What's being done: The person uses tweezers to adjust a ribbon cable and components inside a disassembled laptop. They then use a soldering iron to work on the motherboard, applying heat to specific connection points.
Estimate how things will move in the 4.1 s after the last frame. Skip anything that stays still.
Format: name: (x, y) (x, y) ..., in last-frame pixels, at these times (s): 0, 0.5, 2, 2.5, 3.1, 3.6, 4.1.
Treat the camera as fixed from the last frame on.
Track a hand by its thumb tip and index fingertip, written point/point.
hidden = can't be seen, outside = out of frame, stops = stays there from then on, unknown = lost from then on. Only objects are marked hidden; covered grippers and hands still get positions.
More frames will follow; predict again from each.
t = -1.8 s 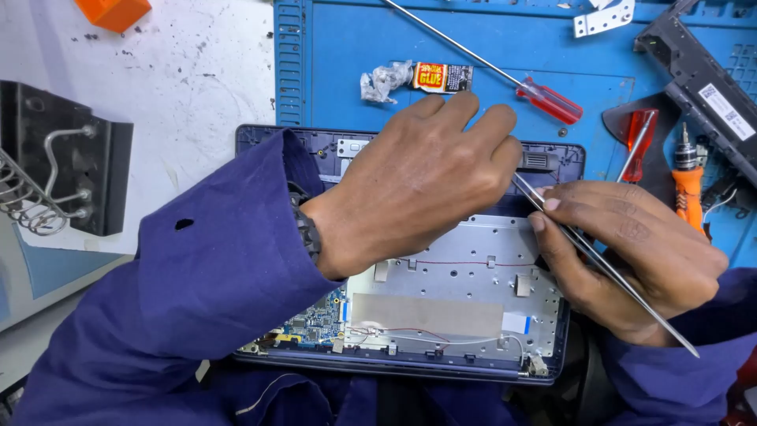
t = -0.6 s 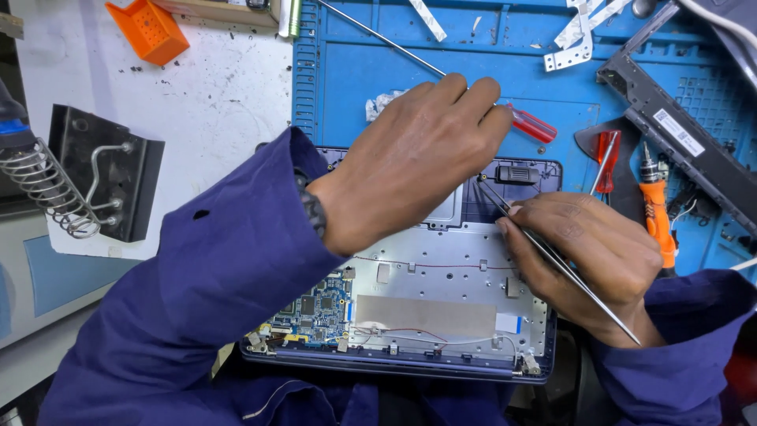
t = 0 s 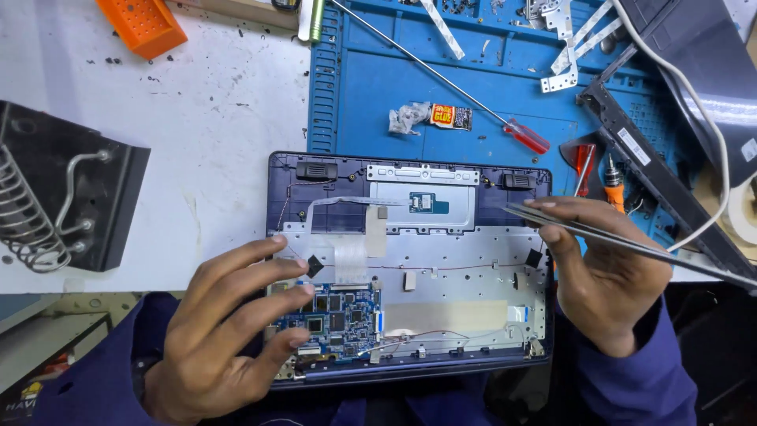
long metal tweezers: (630, 244) (589, 230) (616, 185) (454, 152) (503, 151) (604, 91) (487, 174)
left hand: (303, 335)/(309, 290) (237, 341)/(277, 263) (251, 306)/(271, 254) (266, 278)/(275, 244) (267, 271)/(277, 242) (280, 278)/(284, 248) (269, 276)/(278, 247)
right hand: (543, 226)/(551, 211) (522, 201)/(538, 195) (607, 198)/(625, 175) (413, 174)/(414, 157) (482, 160)/(478, 153) (543, 92)/(557, 78) (420, 195)/(425, 165)

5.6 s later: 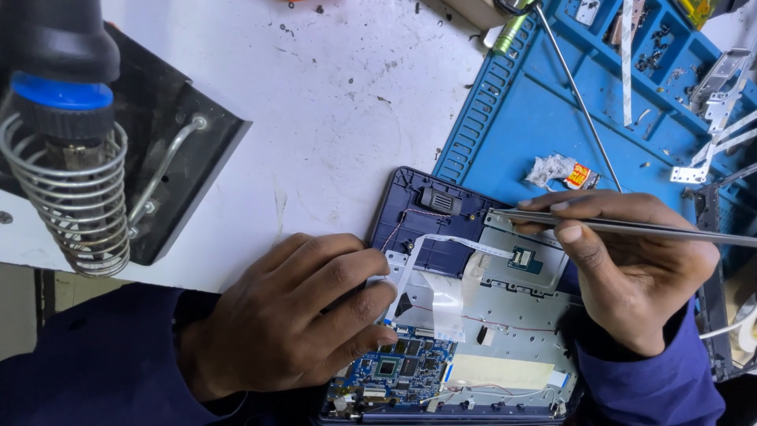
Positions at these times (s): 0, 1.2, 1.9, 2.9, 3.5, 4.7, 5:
long metal tweezers: (627, 228) (629, 179) (696, 346) (604, 287) (582, 303) (616, 287) (617, 285)
left hand: (397, 340)/(389, 293) (401, 336)/(392, 292) (397, 333)/(389, 295) (401, 325)/(387, 288) (392, 308)/(393, 286) (393, 313)/(391, 288) (395, 315)/(391, 287)
right hand: (561, 221)/(566, 207) (557, 187)/(558, 180) (747, 340)/(684, 298) (536, 251)/(523, 233) (524, 250)/(509, 252) (539, 266)/(544, 238) (537, 262)/(537, 240)

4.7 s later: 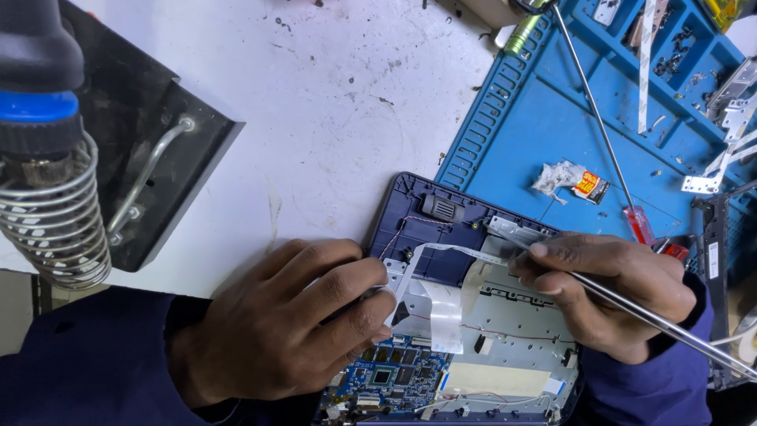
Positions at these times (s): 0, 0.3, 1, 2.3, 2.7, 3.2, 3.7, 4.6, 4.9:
long metal tweezers: (625, 304) (625, 303) (629, 305) hidden (660, 242) (636, 242) (631, 241) (621, 251) (624, 265)
left hand: (391, 328)/(389, 300) (393, 330)/(390, 299) (393, 330)/(392, 297) (394, 338)/(385, 305) (395, 351)/(386, 307) (395, 353)/(381, 306) (395, 349)/(384, 306) (396, 350)/(383, 306) (390, 355)/(383, 307)
right hand: (544, 278)/(550, 249) (542, 274)/(542, 251) (544, 276)/(543, 250) (599, 291)/(586, 248) (580, 241)/(555, 213) (542, 246)/(540, 216) (536, 233)/(539, 215) (572, 236)/(542, 234) (575, 250)/(539, 235)

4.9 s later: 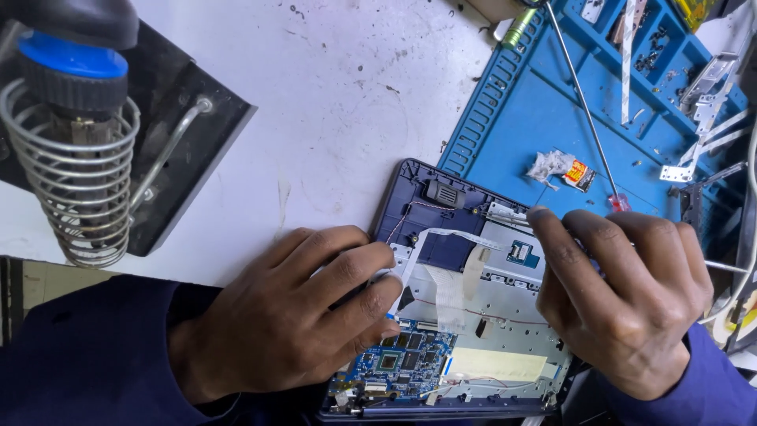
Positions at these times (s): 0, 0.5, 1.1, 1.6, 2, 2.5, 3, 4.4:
long metal tweezers: (615, 243) outside outside outside (742, 252) (738, 247) outside (654, 222)
left hand: (405, 331)/(394, 287) (399, 331)/(400, 286) (406, 335)/(408, 291) (399, 336)/(404, 292) (401, 334)/(406, 290) (403, 334)/(407, 291) (403, 337)/(406, 294) (414, 355)/(404, 293)
right hand: (570, 231)/(537, 219) (742, 187)/(724, 176) (744, 185)/(731, 171) outside (673, 235)/(670, 217) (673, 227)/(669, 216) outside/(750, 114) (668, 213)/(708, 210)

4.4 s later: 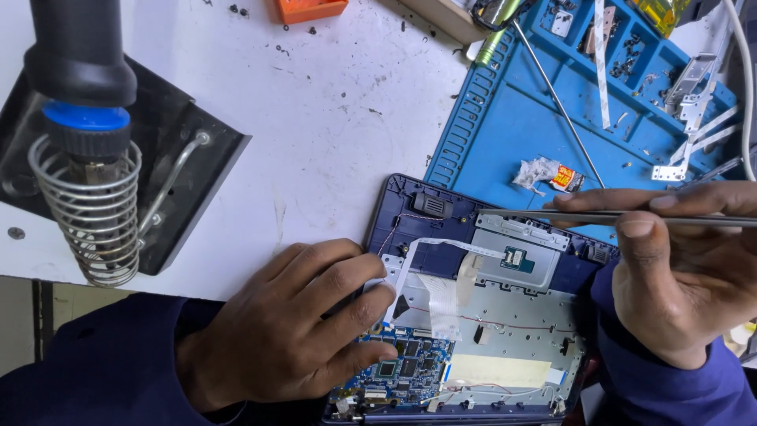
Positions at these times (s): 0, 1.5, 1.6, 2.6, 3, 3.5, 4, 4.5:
long metal tweezers: (621, 218) (610, 254) (600, 301) (539, 289) (545, 290) (541, 289) (555, 291) (551, 292)
left hand: (396, 354)/(387, 297) outside/(418, 291) outside/(417, 292) (362, 297)/(386, 274) (365, 305)/(390, 280) (367, 303)/(391, 281) (372, 312)/(396, 285) (369, 310)/(395, 285)
right hand: (632, 208)/(670, 204) (527, 233)/(563, 208) (504, 248)/(529, 241) (500, 242)/(483, 245) (509, 244)/(491, 255) (506, 249)/(491, 257) (522, 245)/(501, 255) (519, 252)/(500, 257)

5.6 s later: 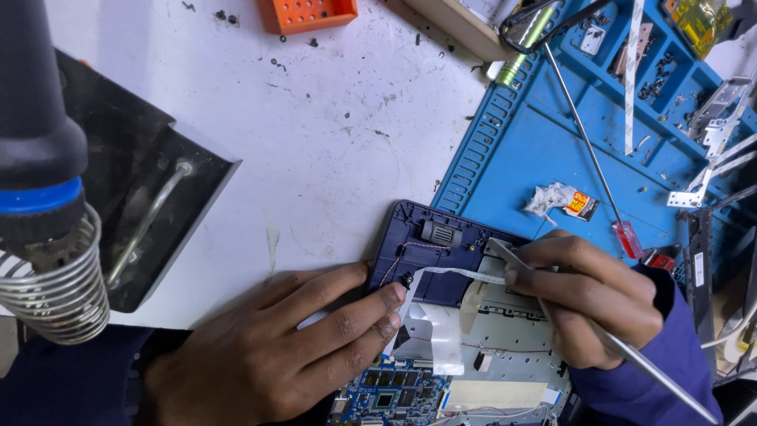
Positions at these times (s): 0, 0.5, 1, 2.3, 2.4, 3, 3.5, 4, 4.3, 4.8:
long metal tweezers: (603, 331) (660, 373) (581, 291) (590, 285) (593, 288) (651, 261) (650, 251) (705, 242) outside outside
left hand: (360, 354)/(392, 321) (353, 337)/(382, 323) (353, 331)/(380, 317) (355, 335)/(383, 317) (355, 332)/(380, 315) (354, 343)/(387, 321) (356, 343)/(383, 322) (354, 344)/(386, 325) (350, 351)/(390, 330) (353, 352)/(392, 331)
right hand: (543, 287)/(517, 278) (634, 286)/(612, 280) (531, 273)/(538, 260) (536, 261)/(529, 252) (539, 262)/(538, 255) (588, 257)/(547, 235) (547, 228)/(533, 226) (687, 242)/(629, 208) outside outside

